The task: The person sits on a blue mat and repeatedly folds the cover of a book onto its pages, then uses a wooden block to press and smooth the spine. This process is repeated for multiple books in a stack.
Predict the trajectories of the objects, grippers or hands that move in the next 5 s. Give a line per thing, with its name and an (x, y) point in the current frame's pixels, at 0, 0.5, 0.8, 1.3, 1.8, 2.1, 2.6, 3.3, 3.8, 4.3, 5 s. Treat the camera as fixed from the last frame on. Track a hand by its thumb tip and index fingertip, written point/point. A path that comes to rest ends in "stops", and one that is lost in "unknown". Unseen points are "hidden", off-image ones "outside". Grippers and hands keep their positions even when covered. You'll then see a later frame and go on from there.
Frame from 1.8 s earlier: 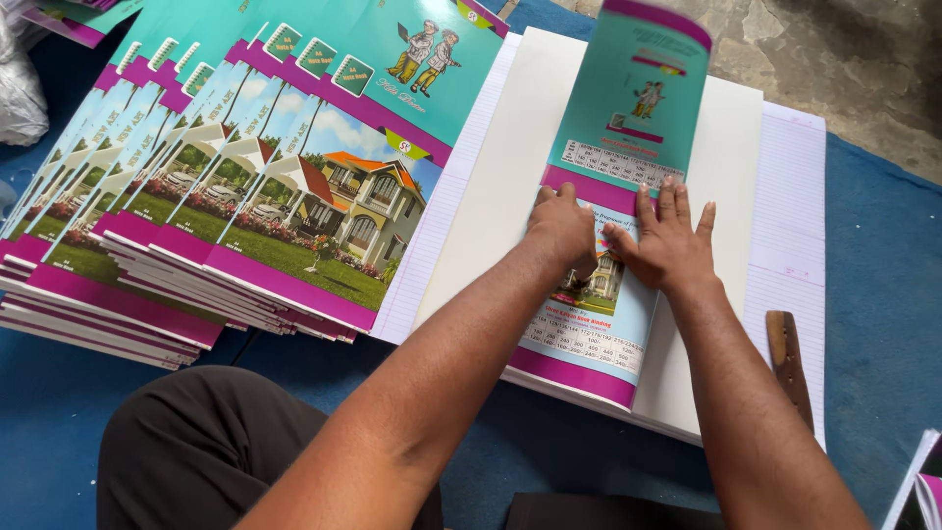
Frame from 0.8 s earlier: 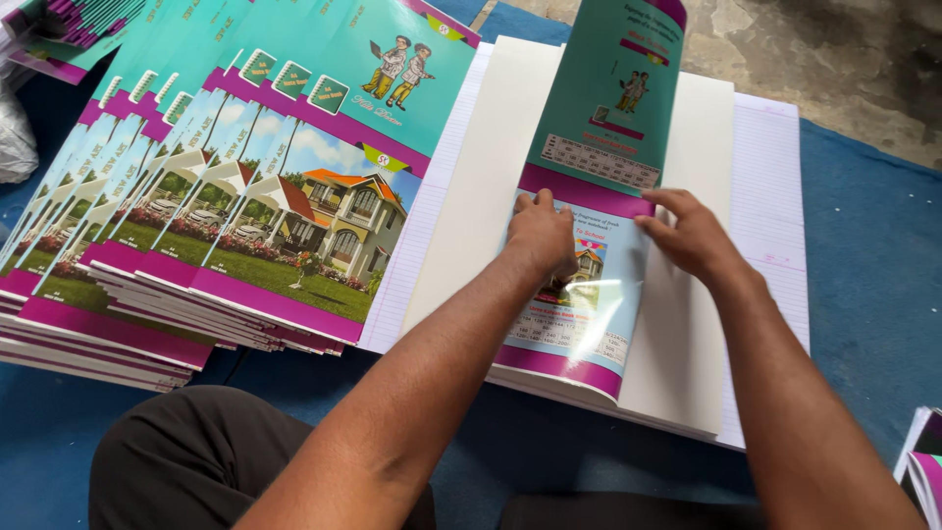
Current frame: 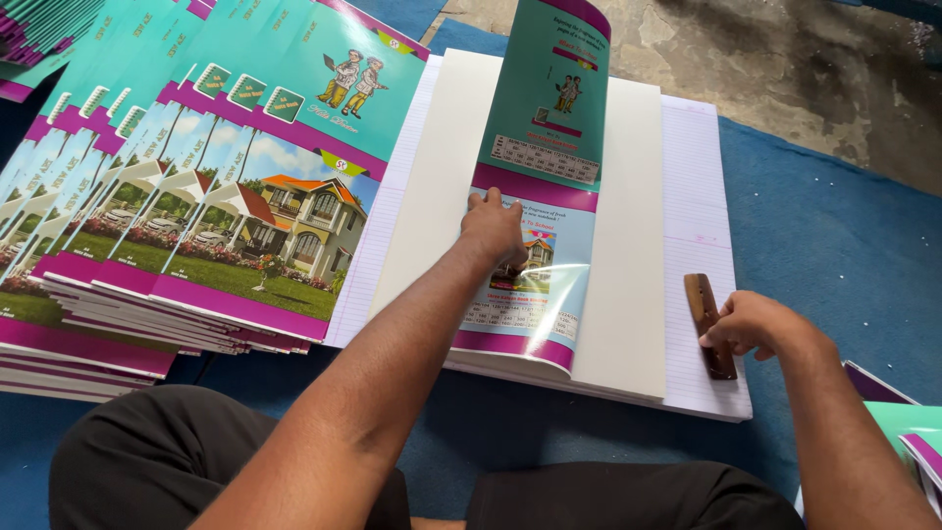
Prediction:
wooden block: (709, 325) (617, 234) (579, 238) (579, 199) (583, 151) (587, 124) (598, 89) (602, 78) (592, 108) (584, 155) (574, 244)
left hand: (516, 266)/(514, 206) (513, 266)/(512, 209) (511, 263)/(510, 210) (510, 263)/(524, 203) (508, 258)/(522, 203) (511, 256)/(521, 199) (513, 253)/(517, 199) (508, 259)/(513, 202) (503, 255)/(517, 199) (508, 255)/(512, 200) (513, 268)/(494, 199)
right hand: (703, 342)/(721, 322) (633, 250)/(627, 232) (597, 259)/(584, 225) (598, 223)/(588, 189) (605, 173)/(596, 144) (608, 148)/(602, 118) (610, 112)/(614, 81) (608, 103)/(617, 72) (601, 128)/(606, 99) (602, 172)/(593, 145) (597, 260)/(578, 231)

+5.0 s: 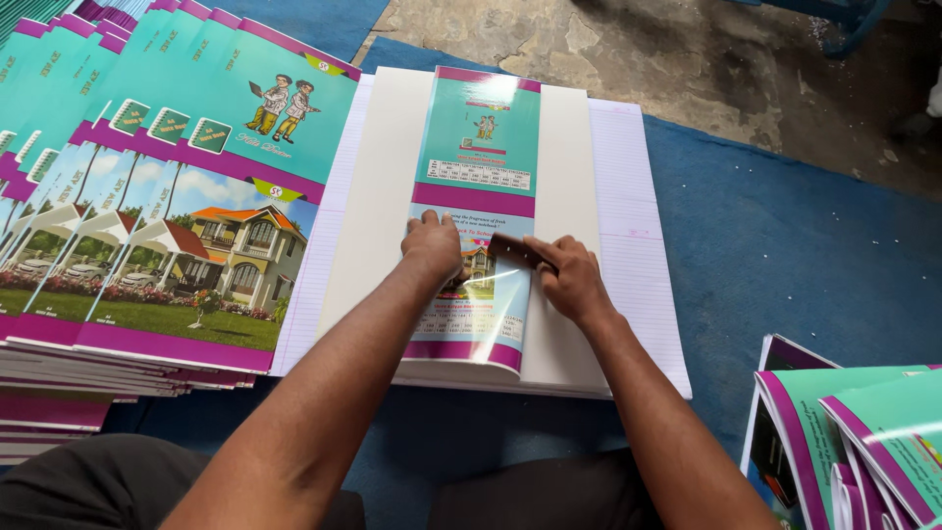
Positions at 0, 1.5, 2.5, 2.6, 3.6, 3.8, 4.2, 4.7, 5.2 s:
wooden block: (523, 253) (539, 365) (653, 311) (655, 306) (650, 329) stops
teal and purple book cover with white inside: (474, 206) (478, 210) (471, 215) (464, 212) (422, 168) (390, 141) (320, 172) (256, 186) (249, 187)
left hand: (467, 281)/(444, 213) (462, 269)/(444, 224) (522, 307)/(488, 247) (514, 299)/(477, 243) (420, 209)/(407, 209) (370, 185)/(360, 180) (252, 176)/(250, 162) (174, 215)/(164, 185) (188, 254)/(157, 200)
right hand: (547, 266)/(527, 240) (556, 363)/(531, 337) (637, 321)/(660, 293) (611, 318)/(631, 286) (585, 319)/(616, 298) (585, 319)/(617, 300) (587, 321)/(619, 303) (588, 321)/(620, 304) (593, 320)/(620, 312)

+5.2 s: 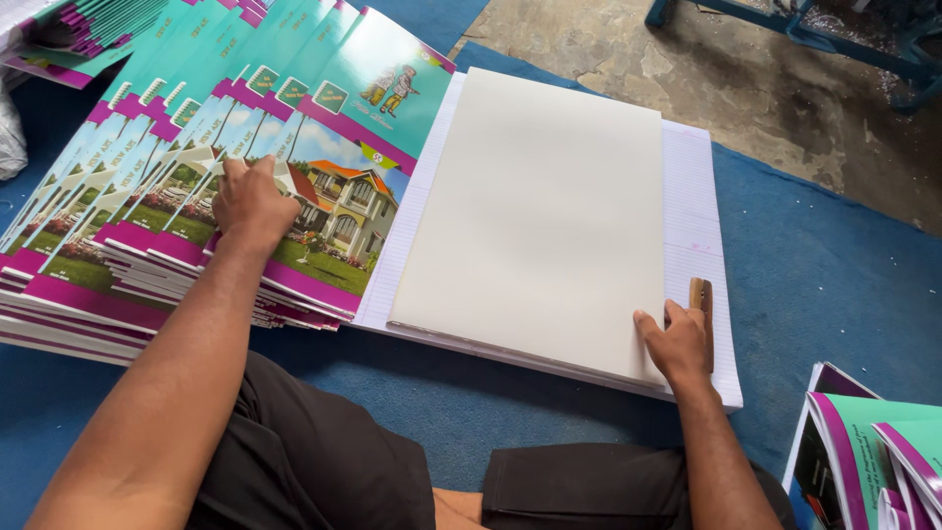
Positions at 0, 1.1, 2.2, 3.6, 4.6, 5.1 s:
wooden block: (702, 321) (702, 321) (707, 295) (711, 323) stops
teal and purple book cover with white inside: (540, 216) (545, 208) (544, 212) (535, 210) (530, 173) (536, 173)
left hand: (287, 209)/(268, 159) (384, 219)/(377, 232) (423, 255)/(422, 244) (448, 259)/(445, 240) (479, 223)/(471, 232) (473, 220)/(443, 205)
right hand: (641, 316)/(666, 314) (664, 293)/(667, 281) (692, 303)/(713, 301) (601, 255)/(632, 212) (500, 239)/(499, 224) (531, 192)/(558, 151)

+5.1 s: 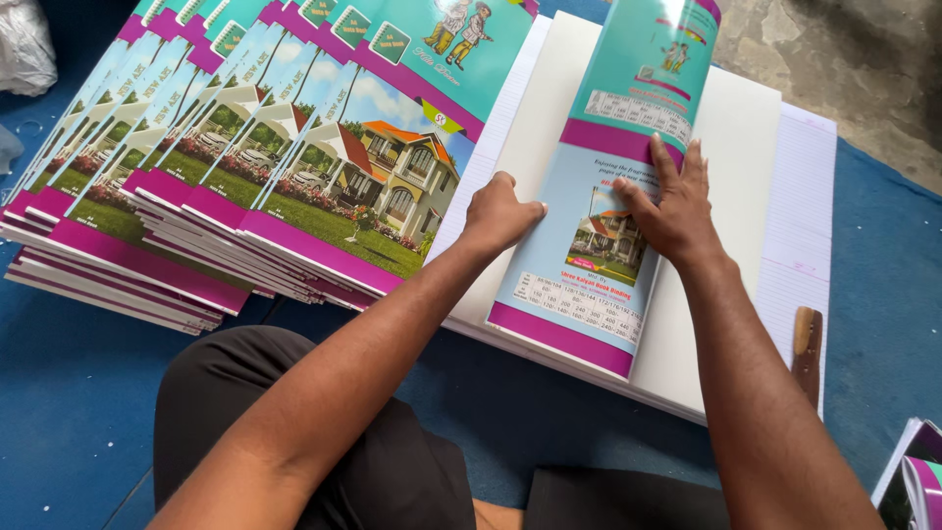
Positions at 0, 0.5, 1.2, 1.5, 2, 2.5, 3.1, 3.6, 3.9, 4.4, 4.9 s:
wooden block: (807, 358) (807, 358) (807, 358) (807, 358) (807, 358) (807, 358) (807, 358) (807, 358) (813, 358) (803, 348) (695, 245)
teal and purple book cover with white inside: (618, 159) (603, 167) (602, 171) (603, 175) (602, 182) stops
left hand: (541, 208)/(507, 185) (515, 214)/(507, 196) (511, 214)/(510, 200) (519, 220)/(531, 212) (562, 262)/(575, 193) (565, 263)/(571, 197) (565, 269)/(579, 195) stops
right hand: (617, 185)/(655, 138) (594, 198)/(630, 152) (589, 201)/(626, 160) (589, 202)/(622, 162) (588, 206)/(616, 166) (589, 206)/(618, 167) (648, 208)/(664, 185) (784, 303)/(808, 293) (789, 334)/(817, 340) (770, 337)/(794, 335) (684, 261)/(677, 221)

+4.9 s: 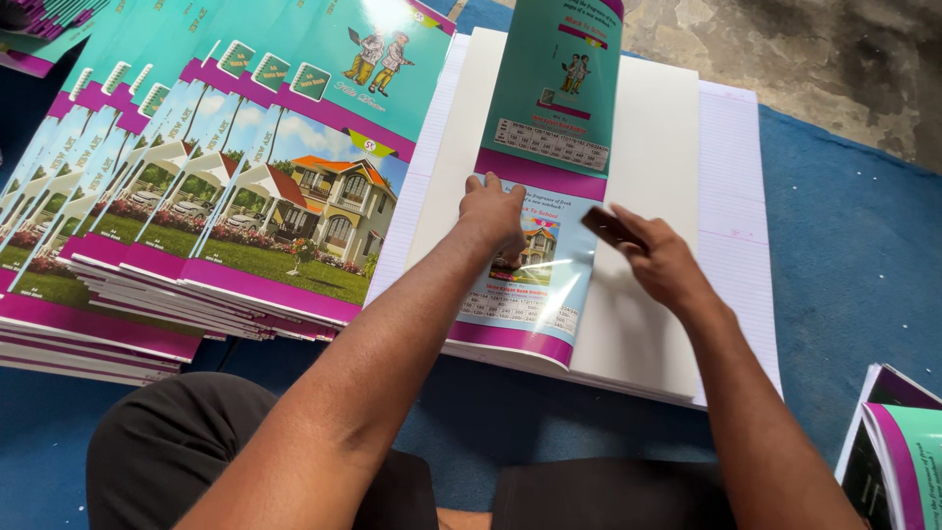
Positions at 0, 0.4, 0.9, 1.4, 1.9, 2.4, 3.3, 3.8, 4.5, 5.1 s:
wooden block: (615, 233) (589, 220) (594, 158) (602, 117) (614, 83) (620, 63) (596, 112) (583, 168) (576, 264) (570, 351)
left hand: (510, 267)/(518, 192) (508, 266)/(523, 188) (509, 264)/(520, 191) (508, 268)/(518, 188) (506, 268)/(518, 187) (505, 245)/(514, 187) (507, 260)/(518, 182) stops
right hand: (623, 247)/(611, 209) (595, 232)/(585, 201) (604, 174)/(596, 147) (613, 137)/(611, 108) (621, 105)/(628, 75) (623, 85)/(630, 60) (602, 132)/(605, 103) (591, 184)/(589, 156) (587, 273)/(570, 246) (587, 355)/(553, 328)

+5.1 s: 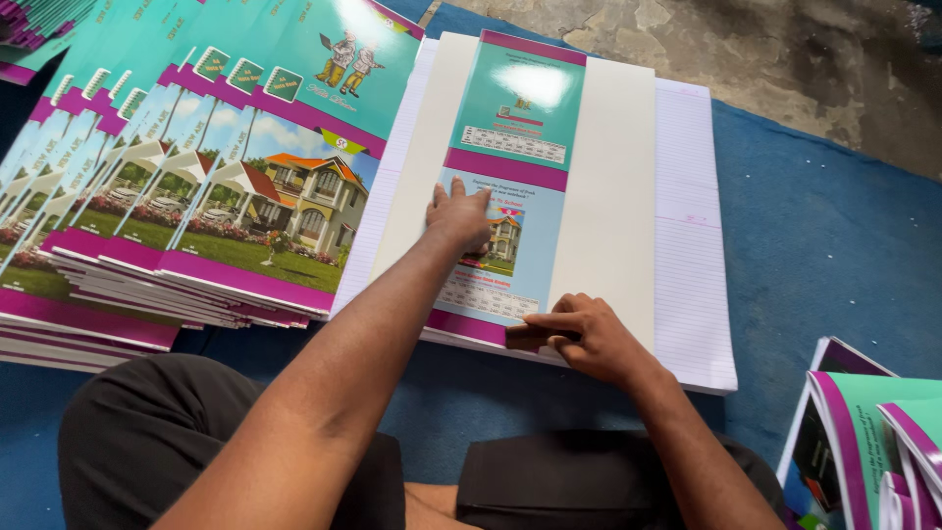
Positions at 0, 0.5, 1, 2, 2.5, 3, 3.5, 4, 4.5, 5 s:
wooden block: (539, 337) (573, 313) (714, 300) (705, 332) stops
teal and purple book cover with white inside: (506, 175) (507, 177) (506, 181) (476, 168) (427, 111) (364, 137) (321, 141) (314, 141) stops
white cover sheet: (603, 213) (603, 213) (603, 213) (603, 213) (603, 213) (603, 213) (603, 213) (603, 213) (511, 210) (515, 209)
left hand: (479, 252)/(489, 185) (477, 234)/(477, 225) (558, 287)/(522, 241) (494, 238)/(488, 194) (402, 162)/(388, 113) (314, 156)/(316, 127) (252, 177)/(254, 139) (272, 206)/(245, 163) (289, 195)/(264, 154) (366, 204)/(363, 229)
right hand: (558, 343)/(524, 318) (575, 316)/(563, 288) (706, 303)/(721, 281) (623, 297)/(660, 282) (624, 299)/(662, 282) (627, 302)/(657, 289) (628, 302)/(663, 288) (622, 301)/(671, 286) (636, 298)/(669, 275) (661, 290)/(667, 271)

